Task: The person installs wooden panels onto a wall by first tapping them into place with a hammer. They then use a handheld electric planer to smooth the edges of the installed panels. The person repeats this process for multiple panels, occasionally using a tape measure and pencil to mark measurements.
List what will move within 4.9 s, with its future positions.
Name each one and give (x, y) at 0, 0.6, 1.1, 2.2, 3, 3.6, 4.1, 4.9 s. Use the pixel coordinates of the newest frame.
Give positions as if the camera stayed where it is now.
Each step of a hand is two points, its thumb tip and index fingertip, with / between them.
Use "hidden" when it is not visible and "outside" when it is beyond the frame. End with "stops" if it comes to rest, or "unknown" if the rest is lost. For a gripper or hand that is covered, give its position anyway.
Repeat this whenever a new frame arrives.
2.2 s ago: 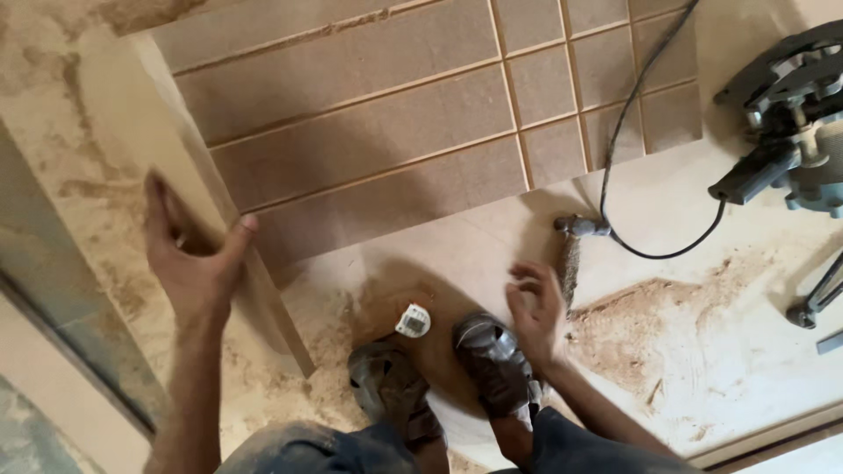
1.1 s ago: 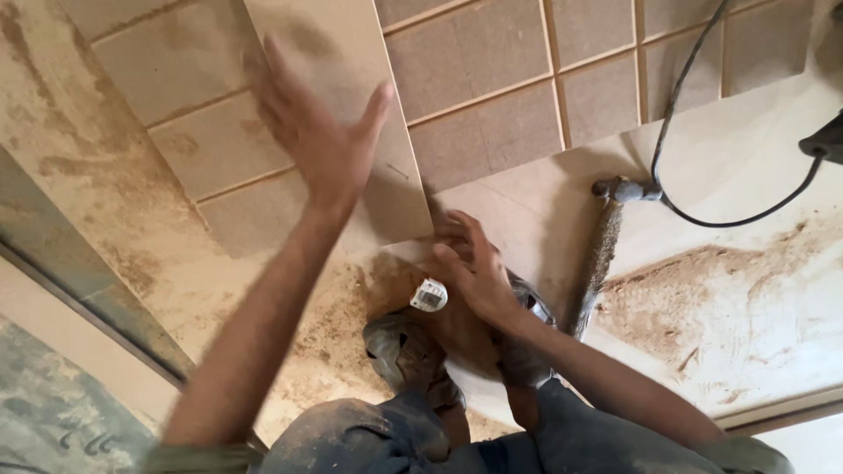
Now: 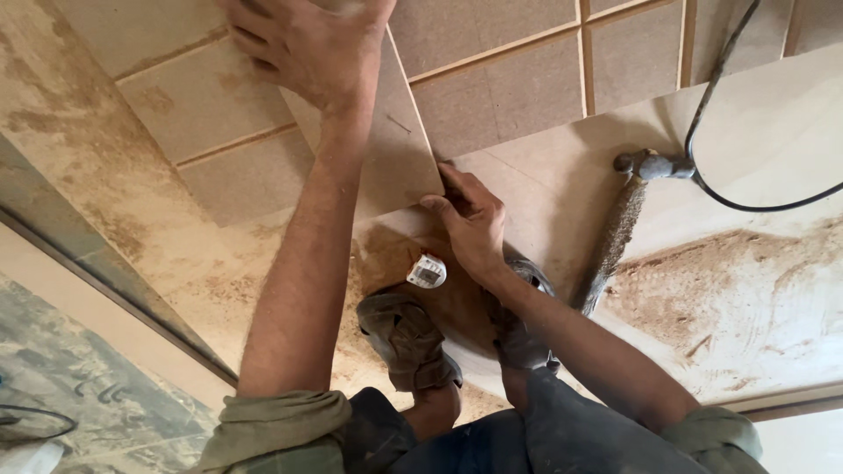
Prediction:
light wooden guide plank: (373, 66) (327, 4) (326, 9) (327, 10) outside outside outside outside
ball-peen hammer: (622, 224) (622, 224) (622, 224) (622, 224) (625, 230) outside outside outside
right hand: (425, 200)/(436, 166) (428, 196)/(439, 162) (430, 197)/(441, 163) (429, 199)/(439, 162) (581, 252)/(645, 230) (598, 113)/(623, 47) (488, 22)/outside outside

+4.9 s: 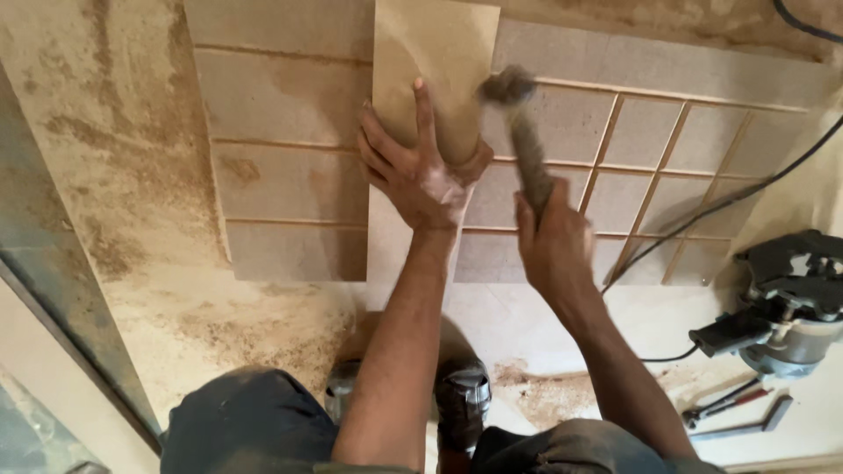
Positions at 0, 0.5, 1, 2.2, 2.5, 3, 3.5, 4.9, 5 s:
light wooden guide plank: (428, 145) (422, 131) hidden (395, 173) (407, 174) (419, 166) (423, 164) (393, 140) (393, 140)
ball-peen hammer: (527, 151) (530, 185) (531, 311) (533, 349) (491, 312) (511, 285) (526, 359) (573, 438) (573, 438)
blue corded electric router: (784, 309) (784, 309) (784, 309) (784, 309) (784, 309) (784, 309) (784, 309) (809, 306) (813, 320)
right hand: (539, 212)/(553, 213) (521, 223)/(540, 218) (515, 320)/(520, 321) (520, 371)/(529, 360) (493, 330)/(509, 312) (513, 323)/(523, 319) (505, 353)/(523, 334) (726, 307)/(729, 307) (724, 330)/(733, 326)

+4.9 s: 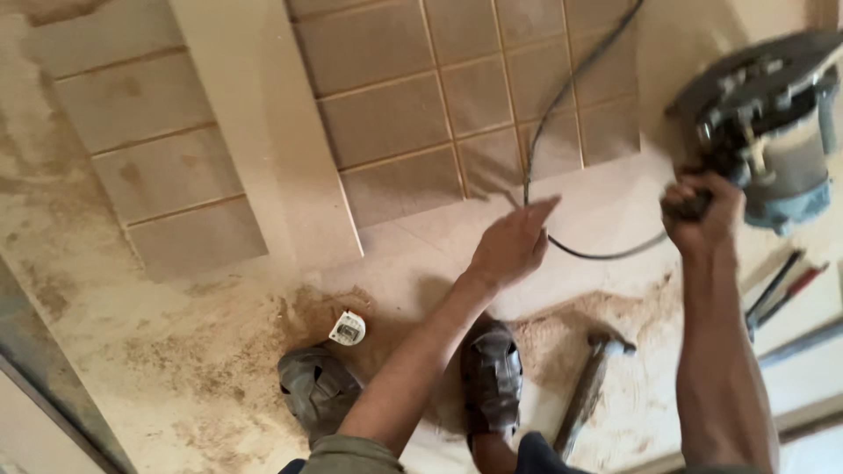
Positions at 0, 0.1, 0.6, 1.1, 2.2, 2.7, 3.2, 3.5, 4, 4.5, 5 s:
blue corded electric router: (771, 132) (779, 146) (664, 298) (438, 284) (417, 252) (407, 239) (404, 221) (399, 204) (397, 191) (396, 177) (403, 179)
left hand: (542, 234)/(552, 197) (536, 224)/(549, 193) (578, 196)/(563, 147) (344, 219)/(354, 227) (342, 216)/(346, 233) (333, 210)/(337, 233) (330, 204)/(335, 217) (325, 193)/(330, 207) (321, 179)/(325, 194) (319, 168)/(323, 187) (329, 174)/(331, 190)
right hand: (692, 178)/(697, 177) (698, 200)/(706, 192) (641, 291)/(652, 263) (521, 239)/(529, 228) (477, 217)/(476, 174) (478, 215)/(477, 181) (483, 207)/(479, 174) (479, 203)/(477, 164) (472, 194)/(475, 158) (477, 171)/(476, 149) (487, 173)/(480, 157)

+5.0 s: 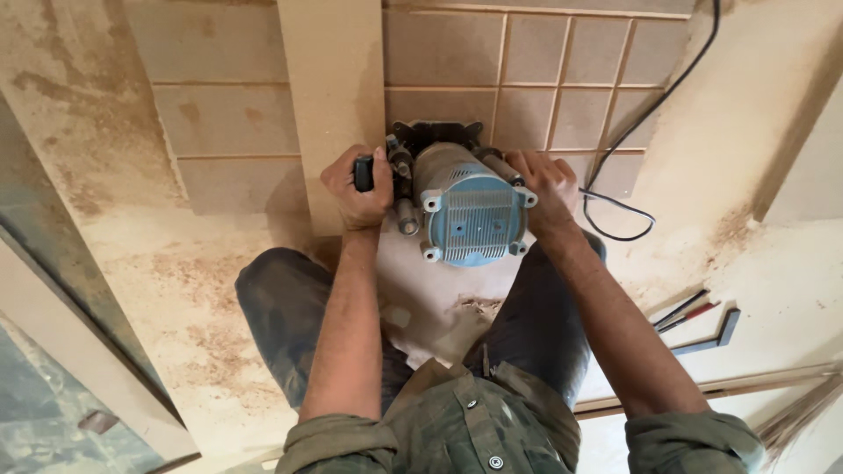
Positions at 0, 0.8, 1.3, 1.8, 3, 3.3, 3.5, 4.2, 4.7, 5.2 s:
blue corded electric router: (464, 200) (457, 173) (467, 167) (469, 161) (464, 169) (469, 174) (475, 177) (471, 202) stops
left hand: (378, 149)/(376, 162) (370, 121)/(366, 137) (375, 116)/(372, 131) (373, 112)/(372, 124) (378, 121)/(374, 135) (381, 128)/(380, 139) (381, 127)/(380, 140) (381, 146)/(378, 155) (378, 149)/(376, 158) (380, 151)/(376, 162)
right hand: (506, 176)/(506, 162) (504, 148)/(510, 147) (506, 141)/(515, 133) (507, 135)/(515, 121) (508, 150)/(512, 123) (513, 151)/(514, 124) (514, 155)/(518, 127) (498, 179)/(500, 151) (502, 175)/(502, 155) (509, 172)/(511, 150)

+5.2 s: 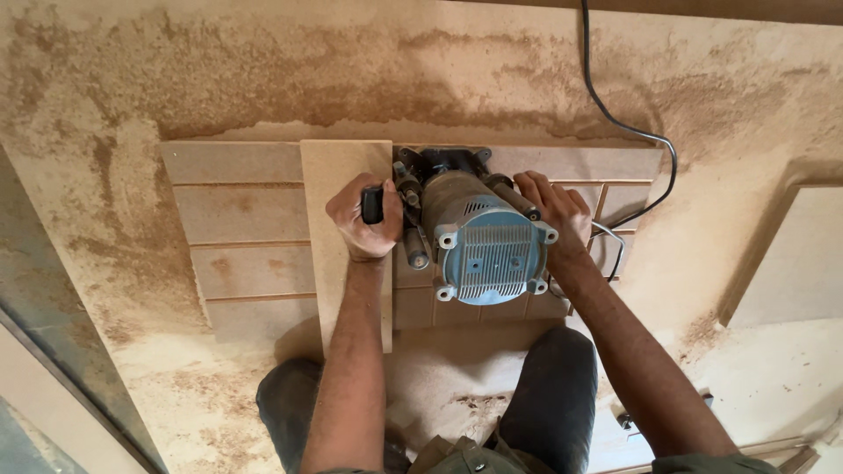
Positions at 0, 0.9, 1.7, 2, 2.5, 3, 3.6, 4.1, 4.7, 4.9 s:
blue corded electric router: (477, 237) (468, 173) (442, 334) (442, 339) (447, 312) (448, 280) (455, 237) (454, 227) (456, 220) (456, 216)
left hand: (386, 182)/(381, 193) (389, 126)/(382, 151) (383, 306)/(380, 312) (380, 303)/(379, 311) (378, 273)/(375, 286) (375, 241)/(374, 252) (376, 191)/(372, 206) (373, 179)/(374, 192) (374, 169)/(372, 182) (373, 163)/(372, 177)
right hand: (514, 203)/(517, 181) (510, 184)/(524, 157) (482, 321)/(483, 303) (483, 321)/(481, 294) (493, 287)/(490, 272) (492, 260)/(493, 246) (497, 216)/(502, 202) (492, 208)/(502, 186) (492, 196)/(502, 177) (493, 192)/(503, 172)

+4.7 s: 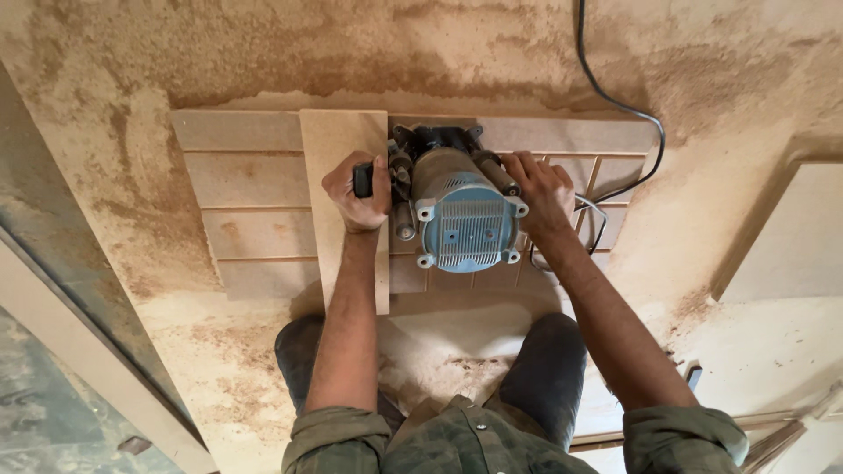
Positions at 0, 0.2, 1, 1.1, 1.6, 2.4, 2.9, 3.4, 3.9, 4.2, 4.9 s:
blue corded electric router: (457, 207) (457, 203) (458, 197) (459, 195) (460, 188) (461, 185) (463, 178) (463, 238) (441, 322) (443, 315) (460, 216)
left hand: (377, 157)/(376, 169) (376, 151)/(375, 165) (377, 145)/(375, 158) (376, 145)/(375, 158) (377, 139)/(374, 152) (376, 136)/(373, 152) (378, 127)/(378, 142) (396, 192)/(391, 210) (384, 288)/(384, 292) (385, 279)/(383, 285) (383, 169)/(377, 185)
right hand: (494, 183)/(504, 164) (495, 180)/(505, 160) (501, 174)/(506, 154) (502, 173)/(507, 153) (503, 167)/(509, 152) (504, 163)/(510, 150) (496, 155)/(505, 148) (504, 228)/(508, 202) (479, 318)/(484, 292) (485, 307)/(485, 274) (494, 194)/(497, 181)

